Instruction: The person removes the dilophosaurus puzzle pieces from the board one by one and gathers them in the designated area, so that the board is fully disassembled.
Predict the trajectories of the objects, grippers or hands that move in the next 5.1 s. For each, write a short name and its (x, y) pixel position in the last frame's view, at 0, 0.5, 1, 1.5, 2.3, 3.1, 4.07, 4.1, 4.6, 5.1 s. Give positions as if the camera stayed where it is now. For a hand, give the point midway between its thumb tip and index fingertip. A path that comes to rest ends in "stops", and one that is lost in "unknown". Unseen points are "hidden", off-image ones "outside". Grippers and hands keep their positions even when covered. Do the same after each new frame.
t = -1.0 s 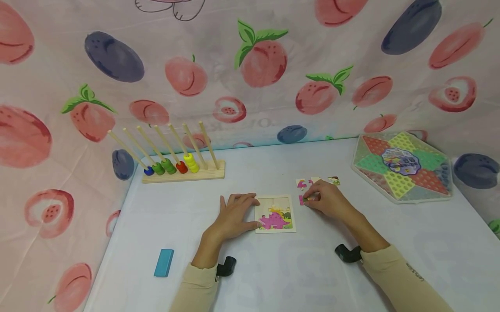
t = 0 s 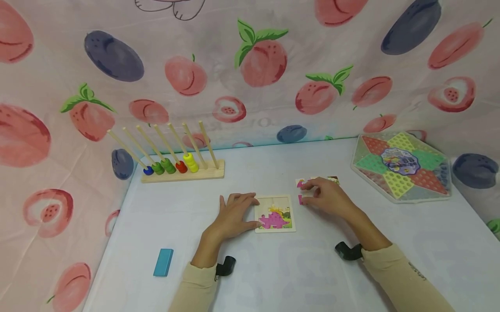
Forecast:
pink and yellow puzzle piece: (275, 212) (275, 212) (275, 212) (276, 214) (276, 212) (277, 209) (319, 188) (320, 188) (322, 198) (320, 197)
right hand: (303, 196) (283, 208) (274, 214) (274, 216) (273, 216) (275, 210) (315, 189) (316, 190) (323, 196) (320, 195)

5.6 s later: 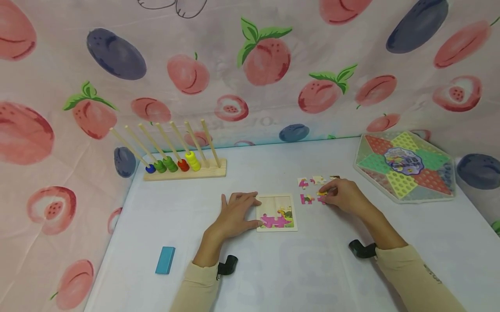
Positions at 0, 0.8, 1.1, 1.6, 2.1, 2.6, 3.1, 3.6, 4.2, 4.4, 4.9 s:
yellow and green puzzle piece: (287, 211) (287, 211) (287, 211) (287, 211) (287, 211) (287, 212) (287, 212) (288, 212) (288, 211) (289, 210) (293, 202)
right hand: (321, 196) (321, 192) (310, 189) (291, 203) (284, 216) (284, 218) (285, 217) (285, 217) (284, 218) (284, 217) (289, 206)

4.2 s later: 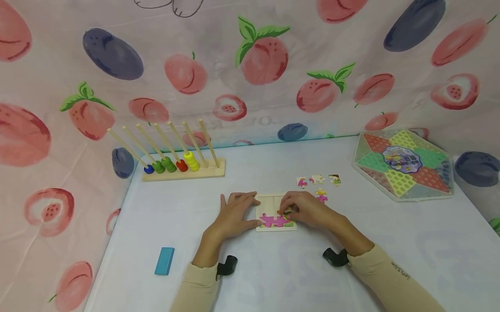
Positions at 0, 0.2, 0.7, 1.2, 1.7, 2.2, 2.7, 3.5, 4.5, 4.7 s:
yellow and green puzzle piece: (287, 211) (288, 209) (292, 201) (311, 187) (337, 186) (339, 194) stops
right hand: (283, 217) (283, 216) (288, 206) (309, 192) (341, 188) (341, 193) (338, 194) (340, 193) (322, 182) (310, 184)

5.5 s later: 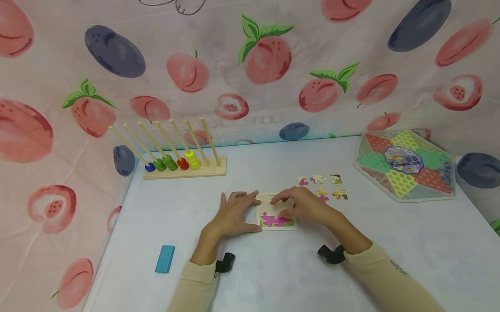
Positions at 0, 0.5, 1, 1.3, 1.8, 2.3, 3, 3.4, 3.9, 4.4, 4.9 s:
pink and green corner puzzle piece: (266, 220) (266, 220) (267, 221) (268, 221) (267, 221) (268, 219) (280, 207) (303, 202) (312, 215) stops
right hand: (277, 210) (269, 220) (269, 220) (270, 220) (269, 221) (266, 224) (277, 212) (299, 206) (312, 218) stops

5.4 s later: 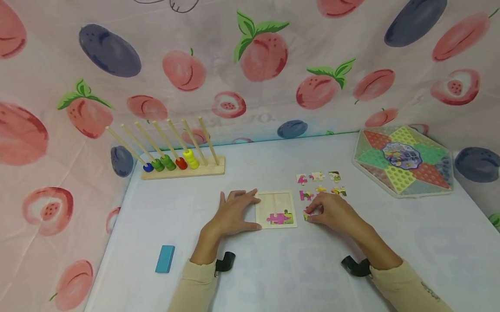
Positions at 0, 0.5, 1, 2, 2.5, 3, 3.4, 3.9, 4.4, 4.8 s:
mostly pink puzzle piece: (277, 218) (277, 218) (277, 218) (277, 218) (277, 218) (276, 220) (276, 220) (277, 219) (279, 216) (291, 208)
right hand: (308, 216) (309, 218) (303, 211) (278, 217) (276, 219) (276, 219) (276, 219) (275, 221) (277, 218) (291, 210)

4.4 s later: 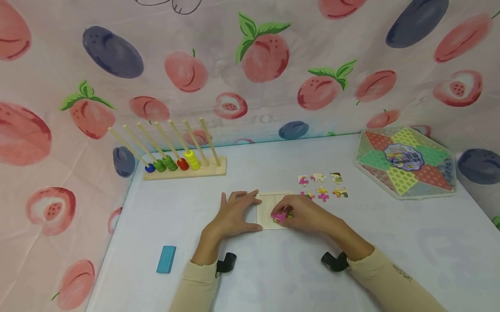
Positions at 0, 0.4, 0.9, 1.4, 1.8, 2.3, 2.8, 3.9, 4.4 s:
mostly pink puzzle piece: (280, 217) (292, 209) (318, 200) (327, 204) (329, 209) stops
right hand: (278, 219) (293, 211) (314, 202) (325, 204) (326, 212) stops

